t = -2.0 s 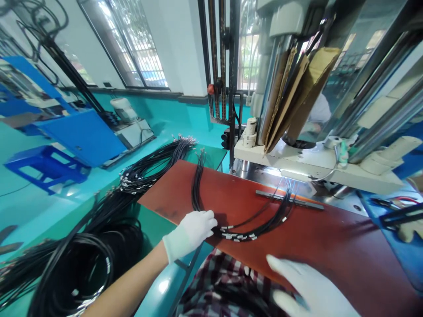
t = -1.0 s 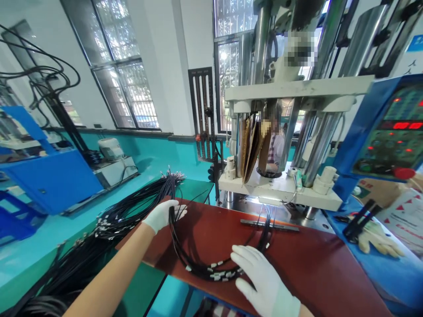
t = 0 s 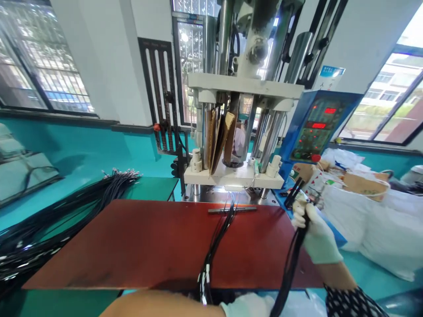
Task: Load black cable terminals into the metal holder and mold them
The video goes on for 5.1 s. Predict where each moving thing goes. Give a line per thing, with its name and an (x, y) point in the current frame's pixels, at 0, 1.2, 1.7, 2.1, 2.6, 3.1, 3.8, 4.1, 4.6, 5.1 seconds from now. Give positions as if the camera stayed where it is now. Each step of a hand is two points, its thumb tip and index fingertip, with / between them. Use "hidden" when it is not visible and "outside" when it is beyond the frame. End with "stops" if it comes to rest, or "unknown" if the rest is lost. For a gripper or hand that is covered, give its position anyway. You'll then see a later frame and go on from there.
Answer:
bundle of black cables with metal terminals: (286, 286) (260, 277) (256, 285) (258, 284) (260, 304) (255, 313) (248, 298) (248, 297) (251, 308) (250, 304)
long metal holder bar: (232, 210) (233, 210) (210, 216) (194, 216) (218, 221) (214, 217) stops
left hand: outside (220, 214)/(221, 212) (206, 218)/(203, 218) (189, 215)/(190, 226) (220, 213)/(221, 226) (216, 213)/(214, 224) (215, 211)/(215, 223) (215, 211)/(214, 224) (216, 215)/(213, 224) (216, 211)/(216, 224)
right hand: (305, 201)/(299, 203) (228, 221)/(227, 225) (227, 223)/(224, 225) (224, 225)/(228, 230) (219, 239)/(221, 249) (214, 243)/(215, 249) (216, 229)/(221, 237) (216, 226)/(220, 234) (211, 237)/(215, 241) (214, 233)/(214, 239)

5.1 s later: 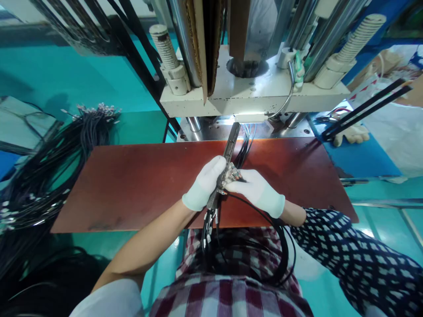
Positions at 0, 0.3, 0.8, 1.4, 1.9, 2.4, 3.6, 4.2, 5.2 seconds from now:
long metal holder bar: (223, 166) (225, 163) (225, 168) (228, 162) (227, 169) (231, 166) (234, 171) stops
left hand: (226, 157)/(228, 172) (229, 163)/(225, 173) (228, 162)/(229, 176) (229, 166)/(226, 174) (229, 163)/(228, 178) (233, 169)/(228, 177) (238, 177)/(228, 182) (233, 170)/(231, 181) (239, 178)/(230, 184)
right hand: (226, 185)/(227, 189) (224, 186)/(229, 189) (232, 183)/(234, 183) (228, 184)/(232, 187) (235, 181)/(236, 183) (234, 180)/(238, 185) (240, 176)/(246, 181) (257, 163)/(243, 174) (245, 171)/(254, 181)

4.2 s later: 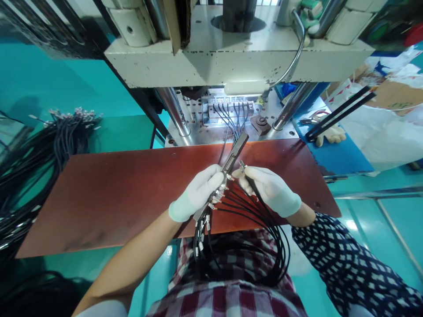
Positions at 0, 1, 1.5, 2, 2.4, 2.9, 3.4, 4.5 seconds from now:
bundle of black cables with metal terminals: (275, 269) (277, 274) (280, 275) (281, 276) (278, 272) (278, 271) (275, 272) (274, 270)
left hand: (222, 174)/(221, 185) (229, 181)/(221, 188) (223, 175)/(222, 186) (224, 177)/(223, 187) (229, 180)/(221, 189) (227, 177)/(225, 187) (228, 178)/(224, 189) (230, 179)/(223, 190)
right hand: (246, 166)/(234, 177) (235, 174)/(245, 184) (256, 158)/(246, 169) (243, 168)/(246, 180) (240, 171)/(244, 182) (256, 170)/(256, 175) (251, 167)/(255, 177) (254, 170)/(251, 171)

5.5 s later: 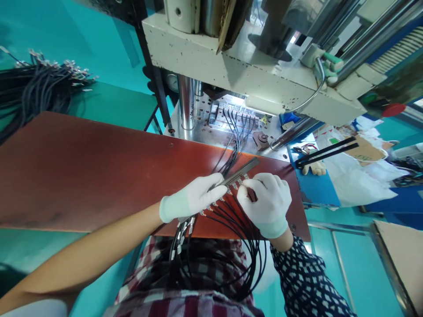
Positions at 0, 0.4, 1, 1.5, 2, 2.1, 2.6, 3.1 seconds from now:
bundle of black cables with metal terminals: (246, 280) (244, 279) (241, 278) (237, 279) (232, 282) (232, 283) (229, 283) (224, 286)
left hand: (227, 188)/(216, 195) (227, 187)/(216, 194) (227, 184)/(215, 193) (226, 183)/(215, 192) stops
right hand: (247, 183)/(245, 186) (241, 187)/(241, 189) (234, 189)/(235, 192) (226, 195)/(226, 196) (221, 200)/(221, 203) (222, 199)/(221, 202) (215, 203)/(216, 209) (205, 212)/(209, 219)

